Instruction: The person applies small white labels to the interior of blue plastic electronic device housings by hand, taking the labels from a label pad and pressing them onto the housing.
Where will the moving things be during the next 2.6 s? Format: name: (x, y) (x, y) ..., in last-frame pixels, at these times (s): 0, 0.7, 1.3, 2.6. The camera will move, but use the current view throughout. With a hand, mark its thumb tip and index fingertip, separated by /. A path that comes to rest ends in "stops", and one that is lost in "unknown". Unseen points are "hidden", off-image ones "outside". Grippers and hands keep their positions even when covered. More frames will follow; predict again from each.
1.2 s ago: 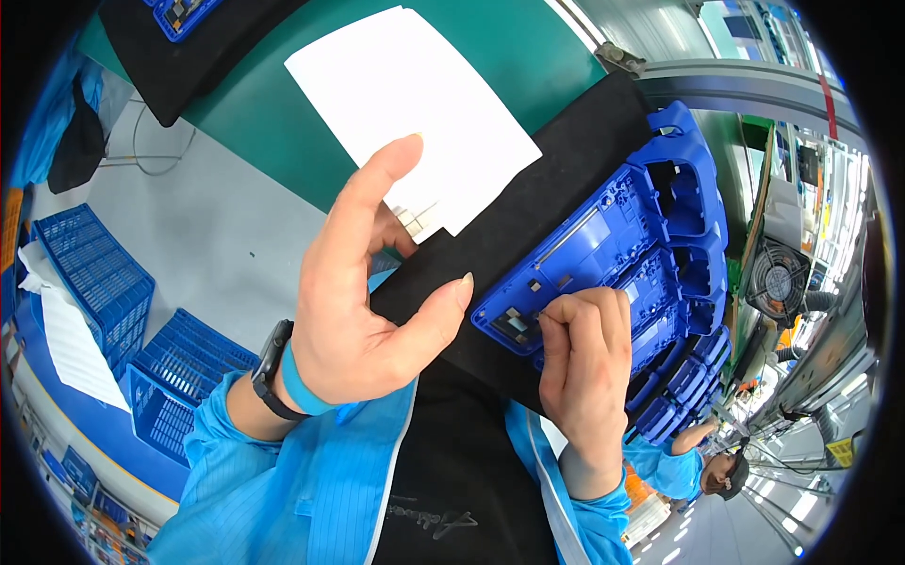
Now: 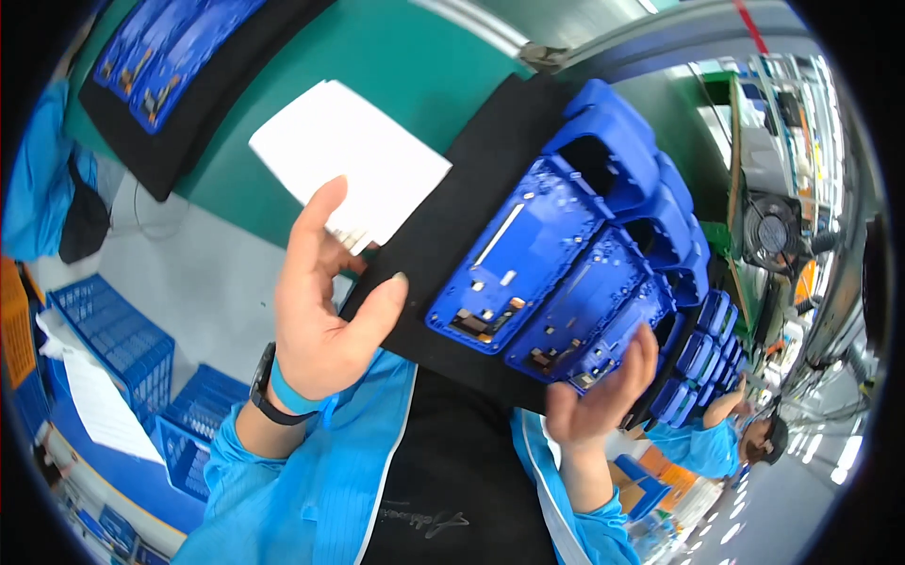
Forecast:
white label pad: (349, 162) (392, 117) (394, 208) (319, 123)
black foam tray of blue housings: (573, 282) (581, 281) (559, 264) (482, 192)
black foam tray of blue housings: (693, 360) (693, 360) (693, 360) (654, 323)
left hand: (395, 284)/(345, 172) (389, 290)/(374, 146) (403, 325)/(391, 222) (334, 182)/(309, 122)
right hand: (557, 378)/(632, 337) (605, 354)/(626, 342) (648, 384)/(665, 393) (620, 389)/(622, 381)

